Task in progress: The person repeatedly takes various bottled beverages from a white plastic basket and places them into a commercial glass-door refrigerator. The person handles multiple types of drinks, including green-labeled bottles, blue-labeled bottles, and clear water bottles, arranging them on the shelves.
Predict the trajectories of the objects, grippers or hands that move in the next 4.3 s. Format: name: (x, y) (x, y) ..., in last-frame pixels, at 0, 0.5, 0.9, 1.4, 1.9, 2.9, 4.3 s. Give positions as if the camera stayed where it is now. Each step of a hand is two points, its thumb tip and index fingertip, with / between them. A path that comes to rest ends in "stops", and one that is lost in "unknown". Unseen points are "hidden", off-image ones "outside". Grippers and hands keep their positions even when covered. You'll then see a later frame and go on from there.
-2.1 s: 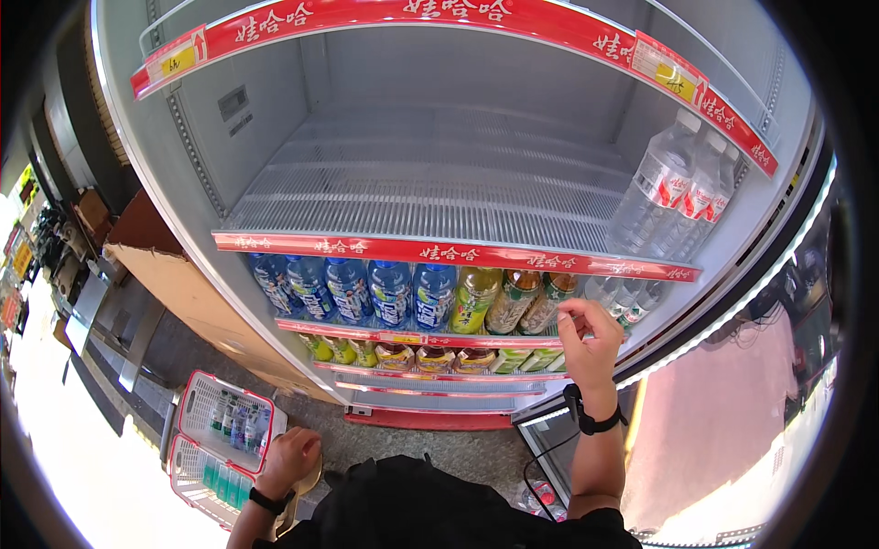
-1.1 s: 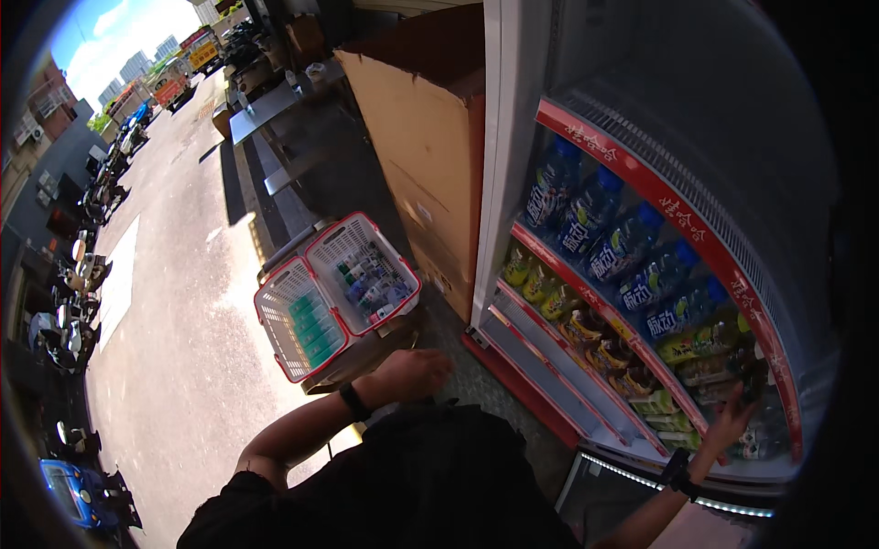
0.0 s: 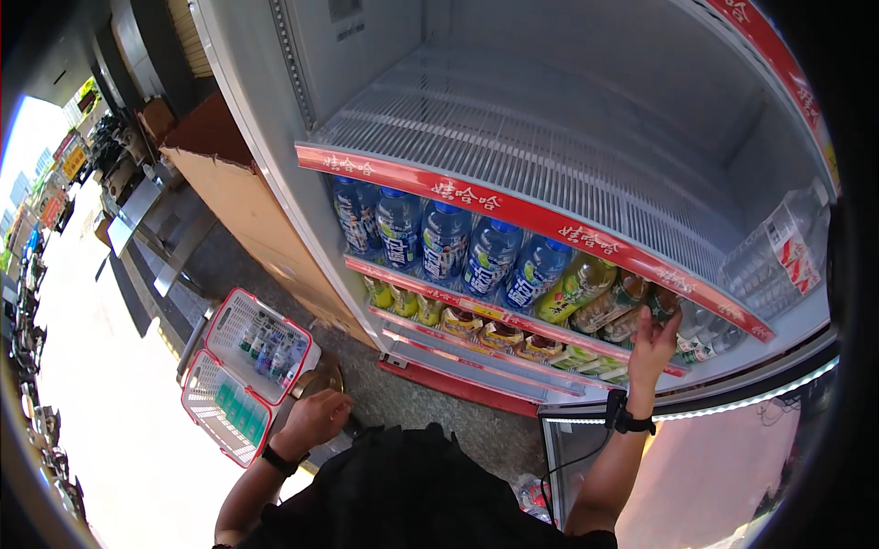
green tea bottle with green cap: (615, 373) (615, 373) (615, 373) (615, 373) (615, 373) (637, 388) (482, 395)
left hand: (346, 410)/(347, 406) (349, 411)/(350, 406) (347, 411)/(347, 408) (335, 413)/(336, 409) (340, 417)/(340, 412) (358, 407)/(361, 401) (453, 416)/(471, 373)
right hand: (645, 309)/(666, 295) (645, 309)/(666, 296) (641, 309)/(663, 294) (578, 352)/(583, 351) (637, 372)/(652, 376) (633, 385)/(647, 382) (502, 398)/(512, 386)

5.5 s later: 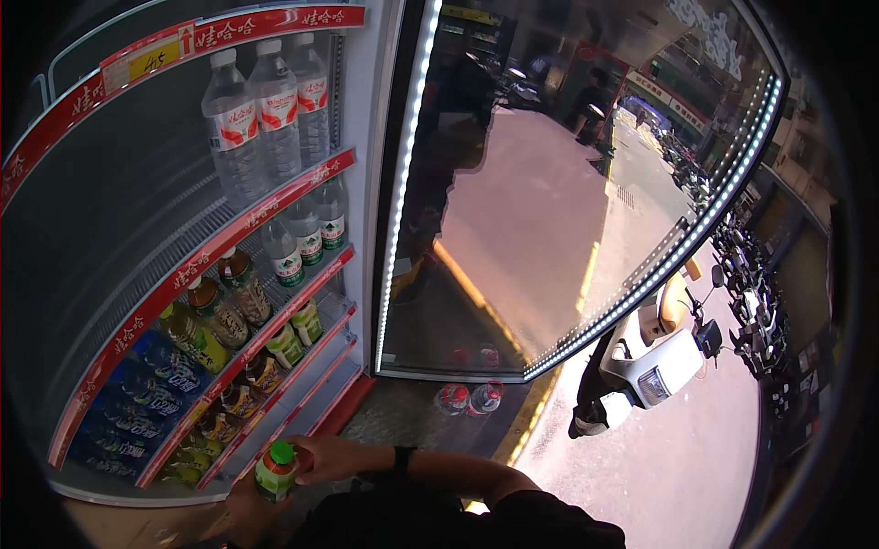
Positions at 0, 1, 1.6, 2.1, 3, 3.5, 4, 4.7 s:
green tea bottle with green cap: (277, 471) (253, 516) outside outside outside outside outside outside
green tea bottle with green cap: (306, 323) (306, 323) (317, 320) (329, 308) (265, 505) (254, 540) stops
left hand: (294, 498)/(265, 468) (275, 537)/(240, 523) outside outside outside outside outside outside
right hand: (302, 479)/(282, 441) (333, 343)/(341, 306) (325, 329)/(317, 309) (333, 317)/(335, 292) (297, 495)/(267, 475) (276, 526)/(251, 512) (271, 532)/(245, 519) (270, 536)/(248, 525)

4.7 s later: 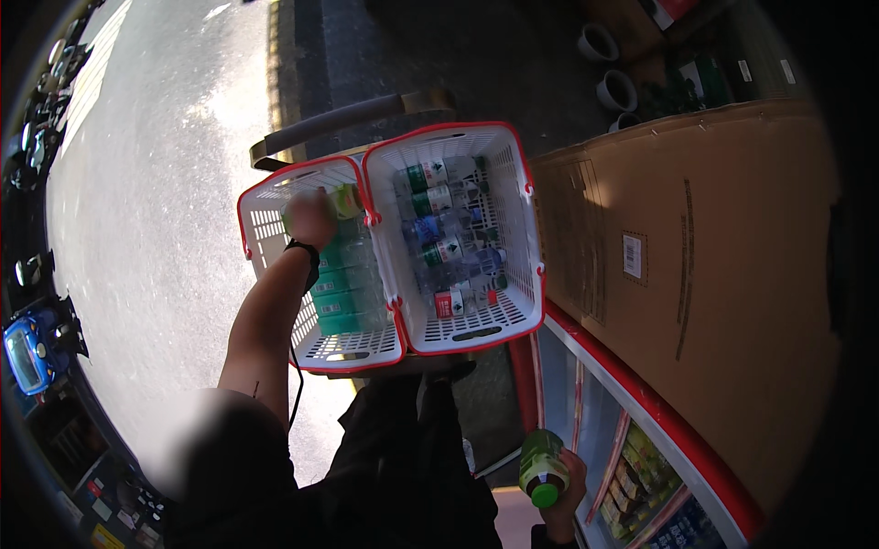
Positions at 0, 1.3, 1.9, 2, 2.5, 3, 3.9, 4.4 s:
green tea bottle with green cap: (341, 203) (333, 232) (333, 232) (333, 232) (335, 229) (326, 235) stops
green tea bottle with green cap: (543, 469) (429, 424) (320, 203) (326, 201) (313, 202) stops
left hand: (327, 218)/(322, 188) (422, 414)/(424, 370) (299, 221)/(293, 196) (304, 215)/(300, 191) (321, 235)/(321, 218) (394, 366)/(392, 359) (499, 468)/(502, 465) (518, 482)/(520, 475)
right hand: (535, 478)/(561, 457) (438, 423)/(436, 386) (491, 426)/(494, 411) (494, 431)/(496, 416) (510, 434)/(512, 422) (542, 476)/(543, 467) (603, 496)/(615, 491) (594, 499)/(612, 499)

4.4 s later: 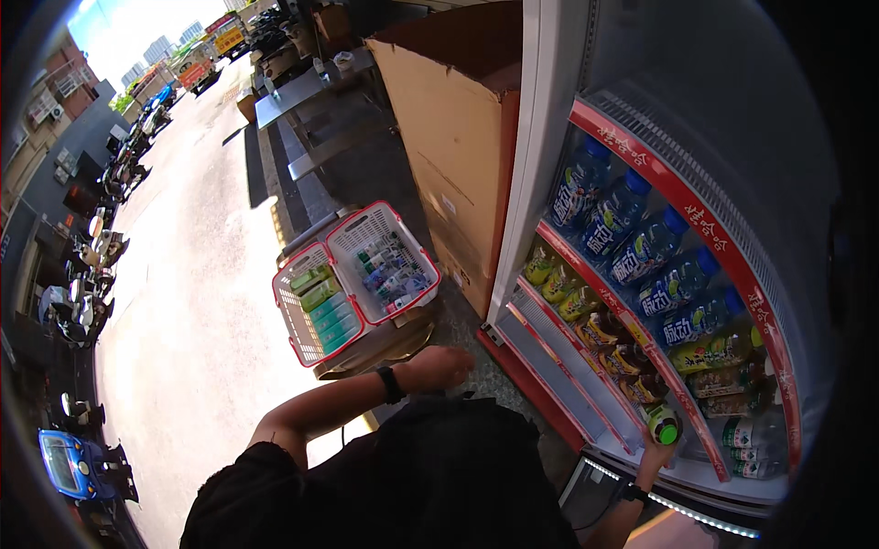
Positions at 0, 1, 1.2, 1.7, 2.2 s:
green tea bottle with green cap: (662, 424) (537, 393) (533, 381) (446, 343) (388, 328)
brown iced tea bottle with yellow label: (641, 386) (641, 386) (641, 386) (641, 386) (655, 400)
left hand: (463, 373)/(465, 370) (518, 408)/(541, 366) (510, 396)/(529, 356) (429, 367)/(430, 330) (381, 352)/(368, 329)
right hand: (646, 428)/(674, 417) (521, 415)/(553, 373) (516, 404)/(550, 362) (638, 408)/(668, 394) (649, 411)/(679, 402)

